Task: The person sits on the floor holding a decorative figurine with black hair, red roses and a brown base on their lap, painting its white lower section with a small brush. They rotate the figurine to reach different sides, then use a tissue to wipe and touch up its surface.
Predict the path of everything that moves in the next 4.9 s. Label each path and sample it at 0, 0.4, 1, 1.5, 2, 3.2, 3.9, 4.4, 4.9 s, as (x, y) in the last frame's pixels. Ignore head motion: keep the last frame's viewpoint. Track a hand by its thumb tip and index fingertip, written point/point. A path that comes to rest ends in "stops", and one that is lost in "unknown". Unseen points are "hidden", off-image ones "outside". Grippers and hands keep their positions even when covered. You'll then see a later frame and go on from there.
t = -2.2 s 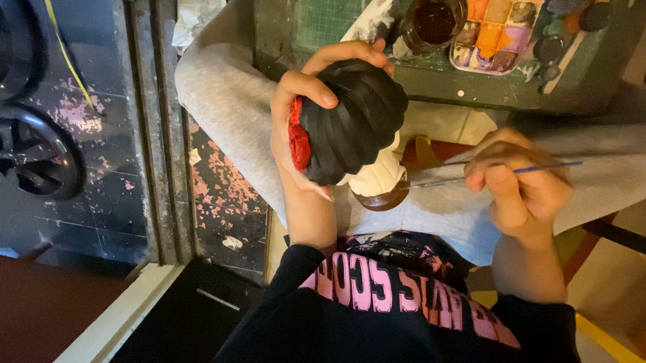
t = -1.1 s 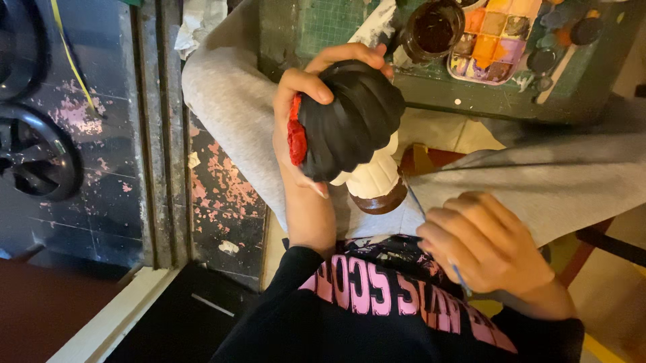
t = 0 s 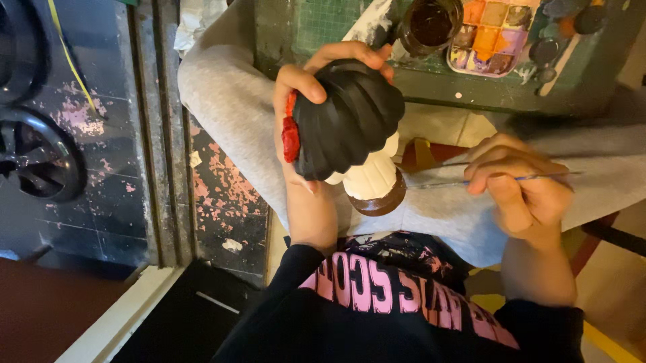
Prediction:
figurine with black hair and red roses: (352, 133) (347, 130) (347, 131) (354, 124) (359, 123) (359, 123) stops
thin blue paintbrush: (495, 179) (493, 198) (494, 193) (485, 198) (484, 148) (485, 183) (480, 193) (494, 182) (489, 169)
left hand: (319, 190)/(320, 95) (315, 192)/(312, 91) (315, 192)/(314, 93) (327, 185)/(325, 93) (329, 188)/(332, 87) (335, 185)/(339, 83) (348, 181)/(348, 80) (344, 186)/(346, 84) (343, 185)/(344, 83)
right hand: (494, 176)/(481, 181) (493, 193)/(479, 193) (496, 189)/(480, 187) (467, 192)/(457, 191) (501, 134)/(489, 153) (480, 171)/(472, 175) (474, 185)/(472, 187) (491, 165)/(484, 171) (485, 158)/(477, 167)

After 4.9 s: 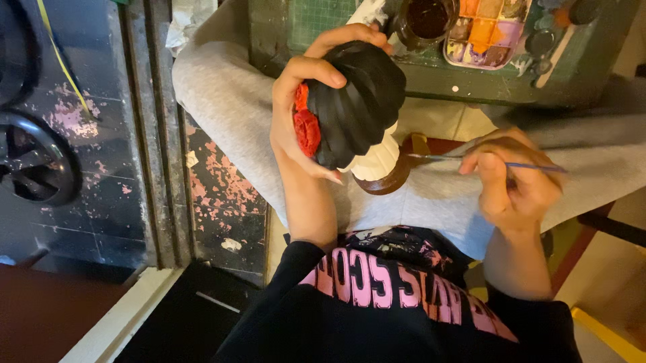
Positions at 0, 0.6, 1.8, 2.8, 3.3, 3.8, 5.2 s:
thin blue paintbrush: (487, 162) (487, 155) (483, 177) (482, 186) (480, 183) (480, 190) (472, 194)
left hand: (342, 182)/(341, 78) (339, 188)/(338, 84) (342, 184)/(341, 78) (343, 178)/(343, 76) (345, 179)/(343, 76) (343, 179)/(343, 77) (355, 174)/(354, 67)
right hand: (483, 152)/(475, 160) (491, 144)/(481, 142) (483, 167)/(473, 165) (481, 181)/(467, 178) (481, 174)/(469, 176) (482, 182)/(469, 179) (470, 183)/(463, 181)

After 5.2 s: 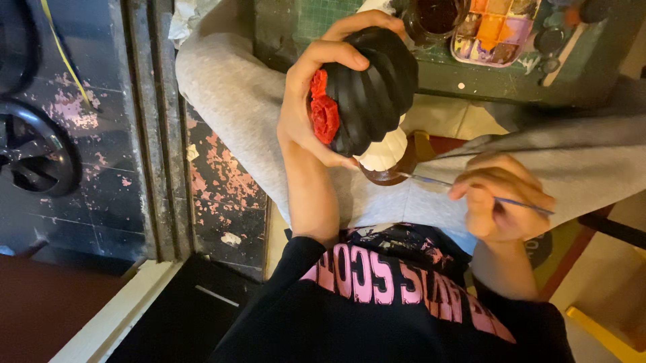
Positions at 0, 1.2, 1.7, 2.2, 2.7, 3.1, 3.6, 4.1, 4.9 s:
thin blue paintbrush: (476, 193) (474, 185) (481, 181) (468, 185) (503, 184) (506, 176) (498, 175) (496, 170) (488, 176)
left hand: (360, 170)/(362, 61) (361, 170)/(364, 63) (367, 169)/(368, 63) (375, 163)/(376, 56) (390, 129)/(366, 34) (394, 111)/(360, 27) (390, 116)/(359, 27) (379, 124)/(356, 32) (359, 154)/(357, 36)
right hand: (475, 181)/(468, 179) (473, 176)/(465, 179) (471, 173)/(465, 173) (464, 181)/(459, 178) (499, 174)/(489, 174) (509, 166)/(490, 169) (492, 166)/(482, 166) (491, 155)/(479, 163) (492, 161)/(480, 163)

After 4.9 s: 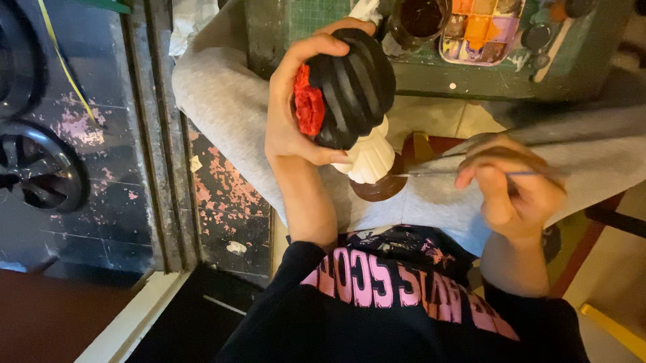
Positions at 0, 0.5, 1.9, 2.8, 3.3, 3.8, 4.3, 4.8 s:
figurine with black hair and red roses: (353, 111) (353, 112) (343, 86) (381, 107) (382, 130) (377, 136) (378, 142) (381, 139)
thin blue paintbrush: (482, 173) (476, 202) (522, 125) (549, 178) (559, 230) (577, 238) (571, 254) (534, 240)
left hand: (352, 158)/(342, 44) (350, 167)/(344, 60) (247, 131)/outside (245, 120)/(362, 15) (353, 167)/(357, 58) (356, 178)/(343, 75) (365, 192)/(349, 97) (374, 184)/(360, 92)
right hand: (485, 159)/(474, 161) (469, 191)/(459, 188) (384, 215)/(517, 119) (419, 186)/(507, 183) (495, 229)/(460, 193) (578, 276)/(603, 259) (541, 230)/(526, 216) (500, 247)/(496, 213)

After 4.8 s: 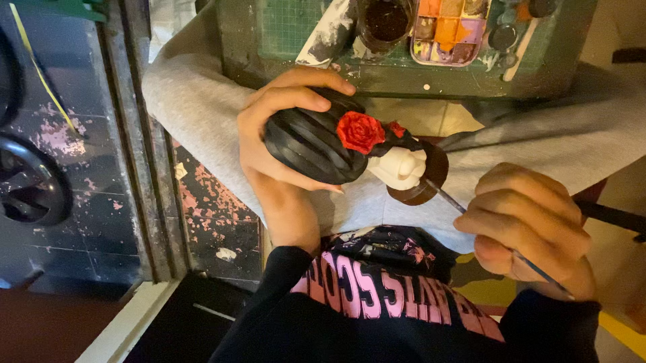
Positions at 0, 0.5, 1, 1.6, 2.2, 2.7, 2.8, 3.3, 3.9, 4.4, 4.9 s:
figurine with black hair and red roses: (351, 143) (353, 143) (354, 141) (352, 136) (353, 134) (352, 134) (351, 136) (349, 137) (352, 129) stops
thin blue paintbrush: (499, 239) (494, 224) (541, 192) (537, 205) (425, 234) (498, 246) (523, 214) (543, 174) (438, 230) (400, 233) (528, 166)
left hand: (348, 188)/(326, 98) (346, 189)/(330, 98) (348, 183)/(335, 97) (352, 178)/(333, 88) (354, 173)/(339, 86) (352, 174)/(340, 85) (350, 176)/(339, 86) (347, 177)/(336, 87) (351, 166)/(337, 75) (348, 165)/(336, 74) (348, 171)/(339, 78)
right hand: (466, 247)/(465, 213) (475, 218)/(468, 205) (571, 194)/(544, 194) (542, 200)/(529, 201) (408, 245)/(425, 222) (467, 251)/(467, 236) (533, 206)/(510, 201) (595, 173)/(556, 183) (422, 235)/(436, 211) (384, 248)/(399, 220) (532, 158)/(532, 178)

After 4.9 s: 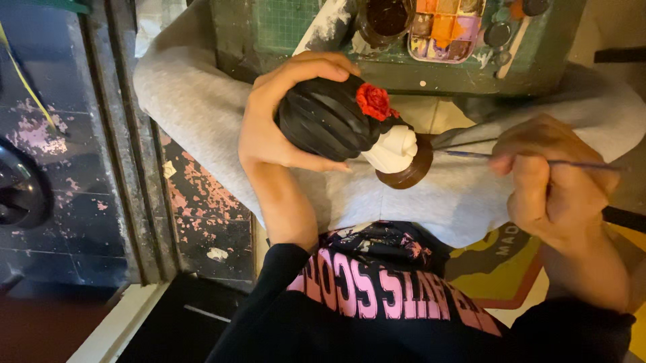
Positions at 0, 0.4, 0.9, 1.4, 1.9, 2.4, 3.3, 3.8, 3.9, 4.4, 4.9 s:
thin blue paintbrush: (525, 160) (502, 157) (500, 130) (490, 156) (499, 164) (492, 174) (487, 218) (477, 219) (476, 218) (479, 213) (475, 211)
right hand: (530, 152)/(528, 172) (496, 142)/(492, 160) (495, 120)/(482, 142) (489, 145)/(486, 162) (485, 158)/(482, 170) (484, 165)/(481, 171) (469, 211)/(465, 200) (458, 222)/(456, 201) (458, 218)/(459, 200) (463, 212)/(462, 196) (462, 208)/(459, 195)

